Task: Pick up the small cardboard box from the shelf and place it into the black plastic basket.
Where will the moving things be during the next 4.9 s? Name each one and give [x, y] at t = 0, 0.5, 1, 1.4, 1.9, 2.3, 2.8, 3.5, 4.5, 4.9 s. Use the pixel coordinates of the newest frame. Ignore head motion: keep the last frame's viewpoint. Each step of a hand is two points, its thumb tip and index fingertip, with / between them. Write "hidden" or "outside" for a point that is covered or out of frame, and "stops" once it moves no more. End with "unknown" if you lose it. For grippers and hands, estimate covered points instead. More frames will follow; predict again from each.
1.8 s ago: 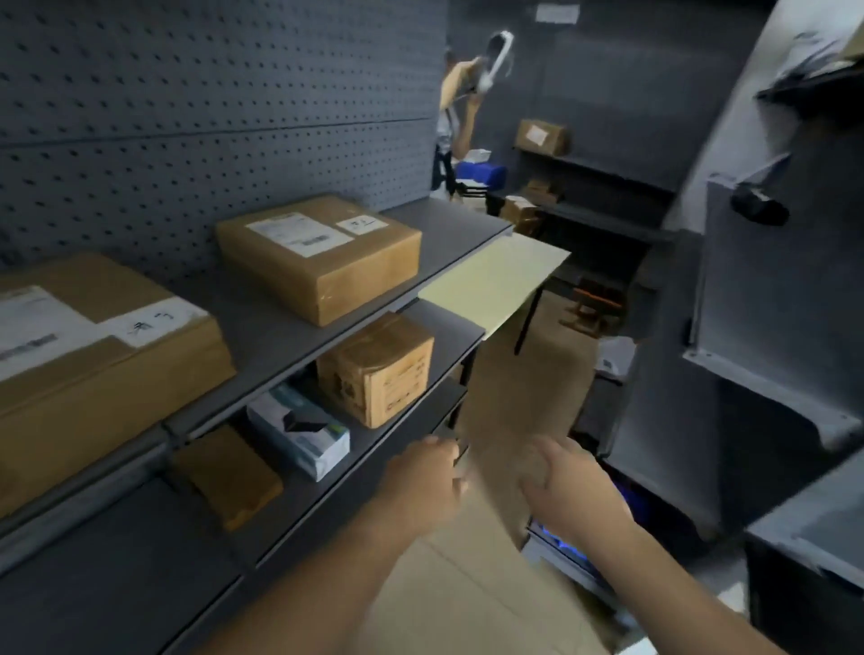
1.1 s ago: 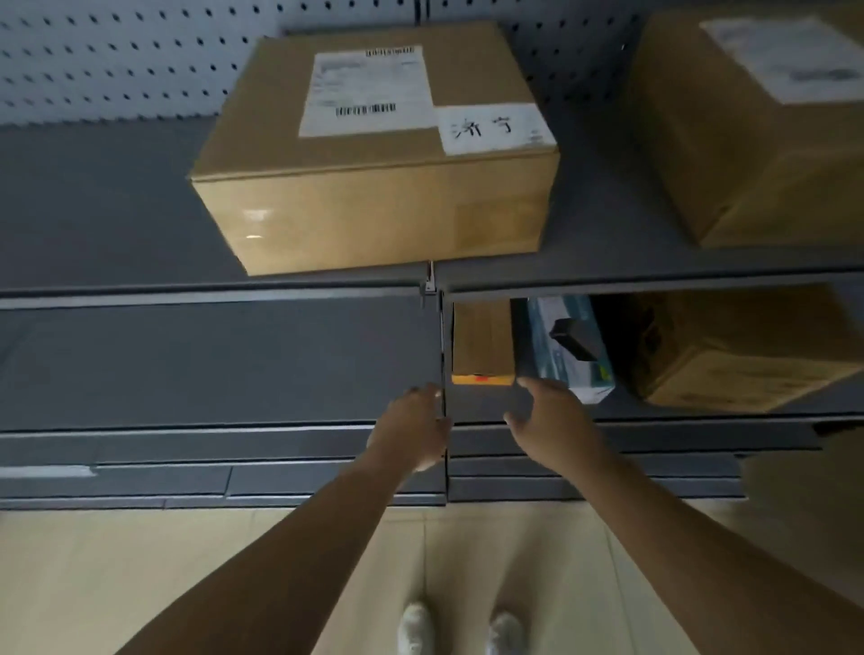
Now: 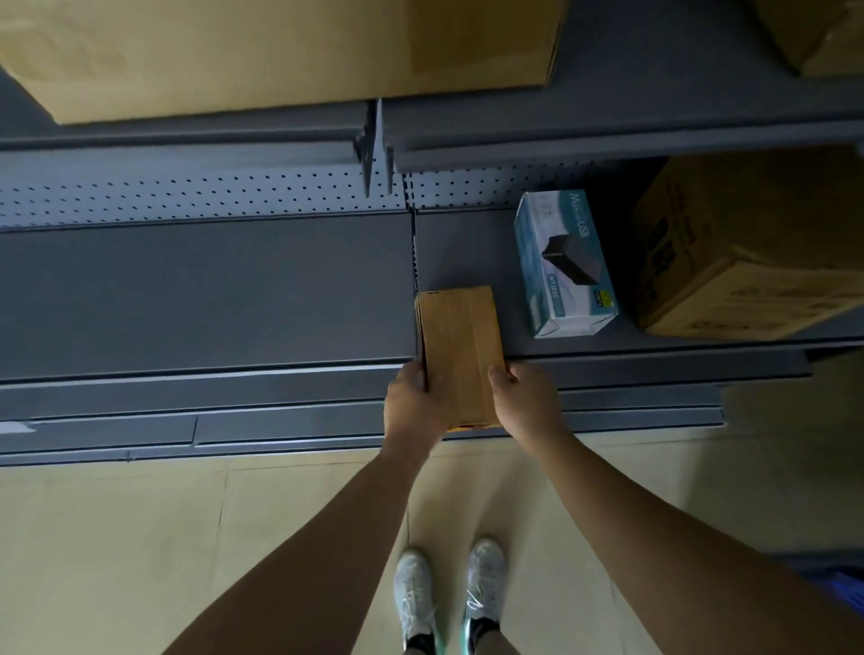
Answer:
small flat brown cardboard box: [460, 357] [464, 416] [460, 432] [454, 428] [469, 454] [480, 467] [462, 463] [471, 420] [472, 428] [483, 437]
left hand: [436, 379]/[440, 371] [419, 427]/[417, 403] [441, 461]/[398, 416] [438, 478]/[423, 435] [472, 513]/[460, 448] [456, 520]/[439, 434] [421, 466]/[378, 405] [385, 443]/[362, 410] [418, 448]/[387, 388] [425, 461]/[388, 395]
right hand: [494, 363]/[499, 394] [494, 425]/[490, 438] [494, 453]/[506, 437] [506, 444]/[501, 420] [480, 472]/[482, 437] [468, 495]/[516, 427] [514, 483]/[526, 429] [546, 434]/[581, 387] [516, 460]/[551, 387] [525, 471]/[562, 393]

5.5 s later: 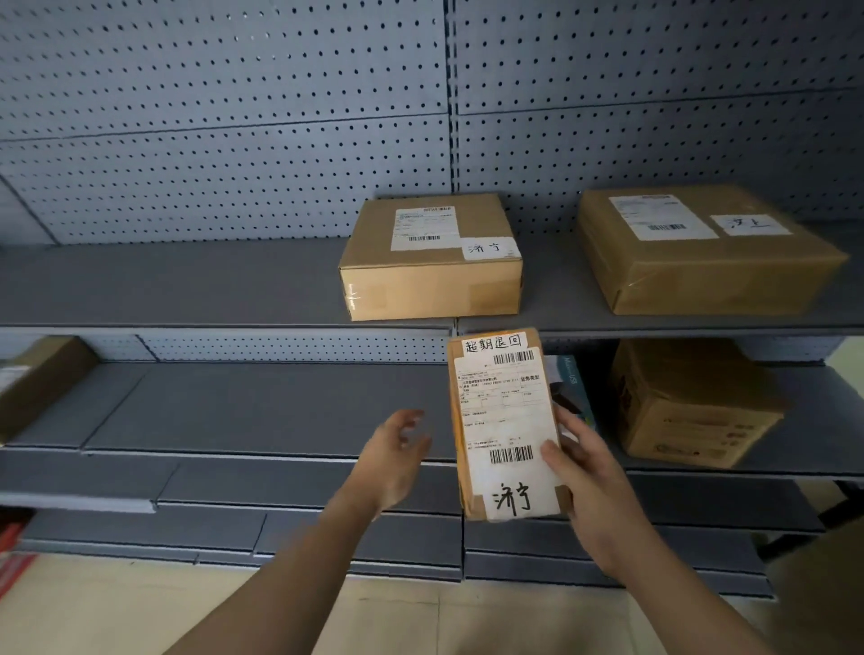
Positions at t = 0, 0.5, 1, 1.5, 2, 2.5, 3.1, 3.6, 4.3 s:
small flat brown cardboard box: [505, 424] [378, 361] outside outside outside outside outside outside outside
left hand: [429, 432]/[426, 411] [278, 420]/[249, 390] outside outside outside outside outside outside outside
right hand: [542, 447]/[550, 406] [432, 374]/[419, 328] outside outside outside outside outside outside outside

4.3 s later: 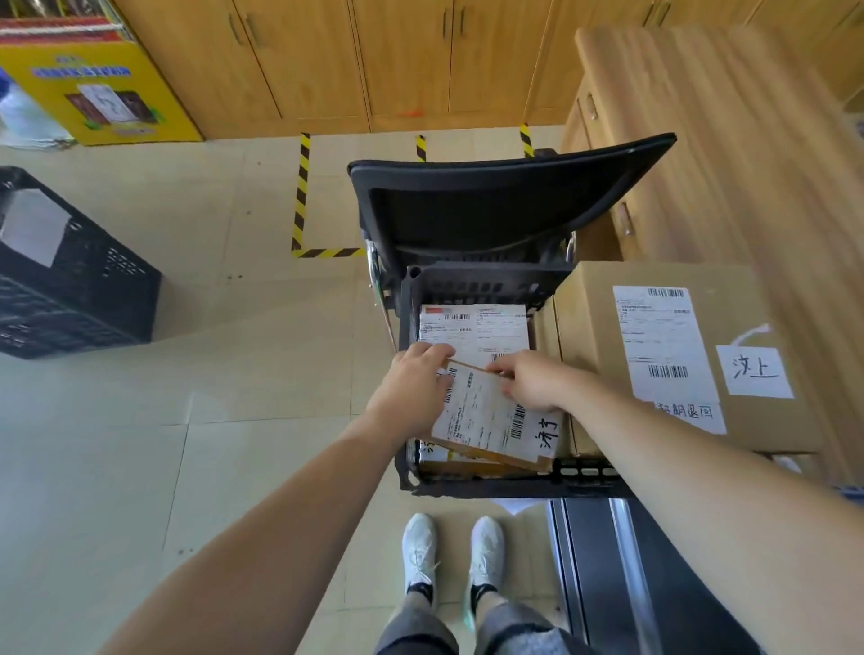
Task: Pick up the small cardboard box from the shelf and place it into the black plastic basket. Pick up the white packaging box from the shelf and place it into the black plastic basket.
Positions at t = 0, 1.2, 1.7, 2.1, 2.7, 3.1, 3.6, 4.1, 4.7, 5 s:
small flat brown cardboard box: [491, 416] [481, 432] [500, 453] hidden hidden hidden hidden hidden hidden hidden
left hand: [448, 372]/[450, 344] [451, 448]/[454, 435] [474, 338]/[476, 326] [658, 235]/[673, 191] unknown
right hand: [504, 381]/[483, 366] [502, 440]/[487, 429] [516, 343]/[516, 303] [719, 251]/[736, 207] unknown

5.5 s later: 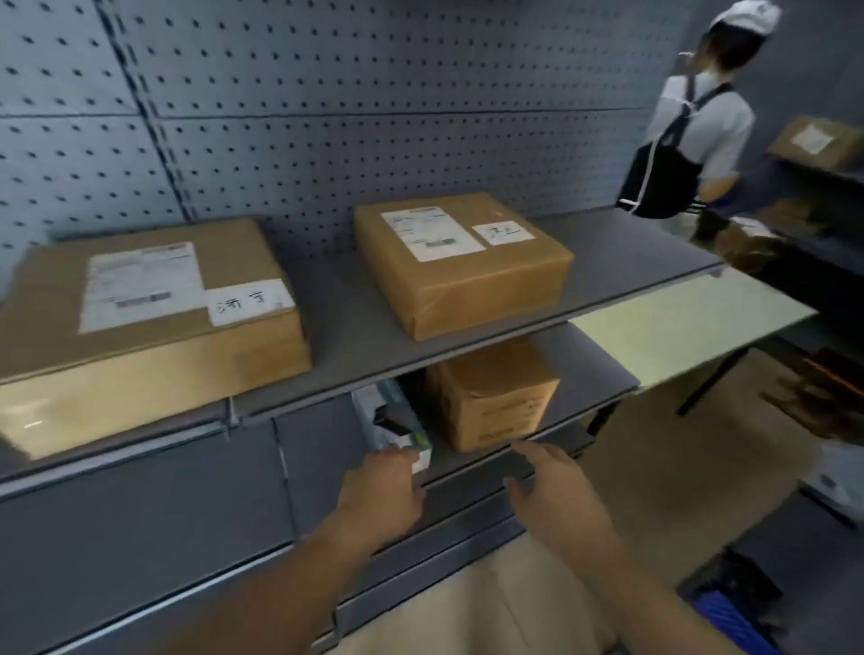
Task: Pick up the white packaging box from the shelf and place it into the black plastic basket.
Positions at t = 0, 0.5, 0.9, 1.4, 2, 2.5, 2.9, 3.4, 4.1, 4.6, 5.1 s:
white and teal USB charger box: [390, 421] [390, 421] [391, 438] [394, 484] [400, 515] [416, 519] [420, 511] [423, 517] [426, 519] [437, 548] [425, 518]
left hand: [423, 486]/[417, 470] [393, 468]/[372, 454] [397, 478]/[391, 471] [388, 502]/[379, 502] [394, 537]/[378, 523] [423, 548]/[408, 530] [447, 558]/[415, 533] [418, 571]/[406, 530] [443, 567]/[415, 542] [393, 521]/[382, 501] [379, 553]/[357, 540]
right hand: [507, 474]/[512, 438] [418, 454]/[424, 429] [418, 473]/[421, 459] [430, 481]/[427, 489] [438, 525]/[433, 527] [447, 545]/[450, 532] [469, 510]/[453, 520] [463, 537]/[456, 527] [466, 557]/[464, 521] [496, 561]/[471, 528] [487, 514]/[485, 479]

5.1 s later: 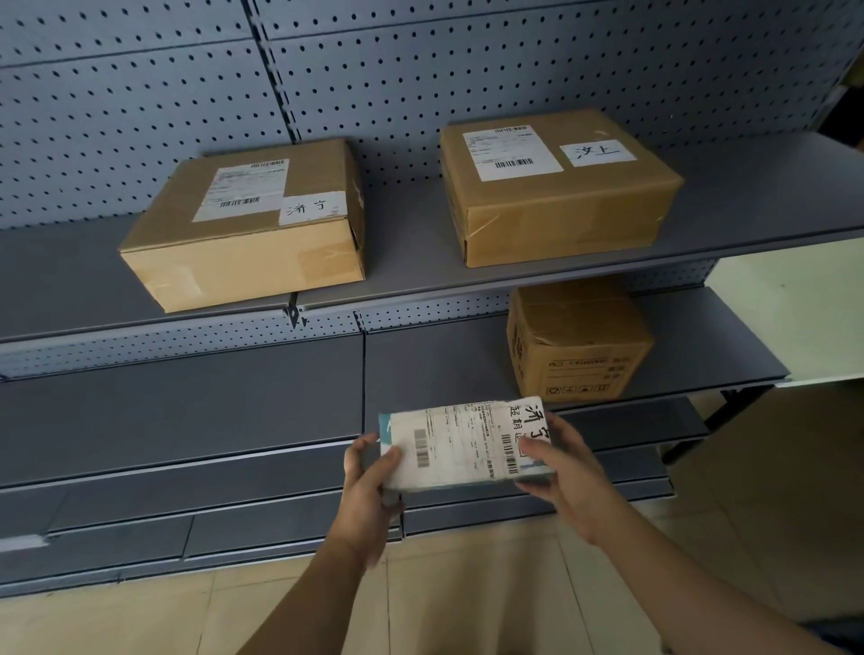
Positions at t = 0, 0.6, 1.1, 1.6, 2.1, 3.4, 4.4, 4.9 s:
white and teal USB charger box: [464, 443] [456, 458] [458, 434] [471, 435] [509, 436] hidden hidden outside
left hand: [402, 451]/[389, 438] [451, 480]/[432, 441] [454, 455]/[431, 430] [399, 441]/[399, 432] [390, 477]/[370, 439] outside outside outside
right hand: [515, 450]/[524, 419] [497, 400]/[508, 360] [473, 460]/[486, 421] [491, 467]/[500, 426] [540, 474]/[525, 406] outside outside outside

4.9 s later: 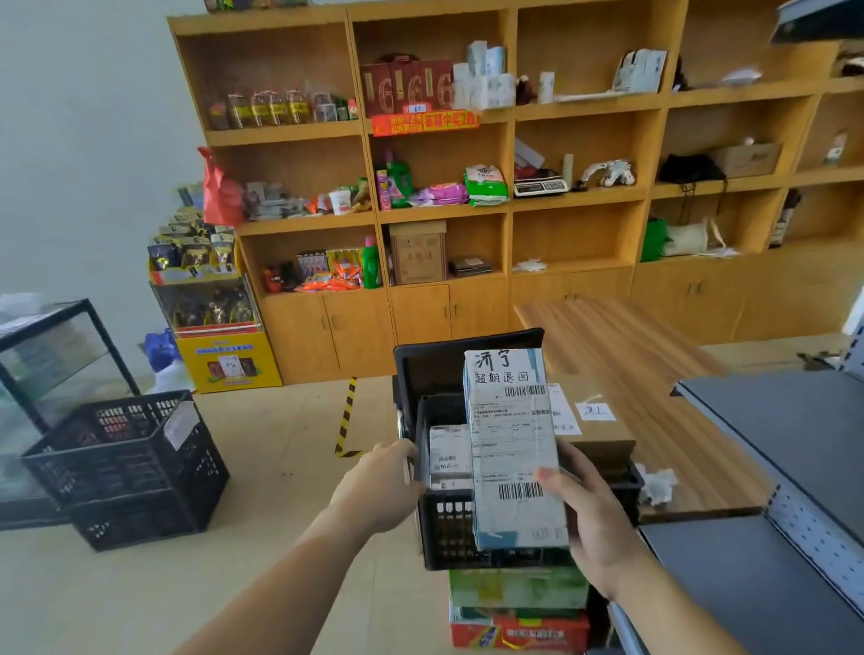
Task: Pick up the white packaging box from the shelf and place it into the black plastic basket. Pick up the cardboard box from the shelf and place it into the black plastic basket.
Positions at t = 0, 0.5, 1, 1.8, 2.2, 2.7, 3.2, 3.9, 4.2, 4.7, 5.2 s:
white and teal USB charger box: [514, 447] [477, 359] [459, 347] [461, 425] [465, 457] [465, 454] [476, 411] hidden hidden hidden hidden
left hand: [425, 479]/[418, 445] [430, 408]/[424, 391] [435, 366]/[426, 328] [449, 462]/[454, 427] [443, 491]/[451, 445] [450, 475]/[458, 463] [471, 347]/[475, 335] outside unknown
right hand: [537, 474]/[537, 437] [499, 387]/[501, 372] [480, 369]/[482, 361] [487, 459]/[461, 418] [484, 485]/[471, 448] [486, 471]/[477, 468] [486, 345]/[490, 332] outside unknown

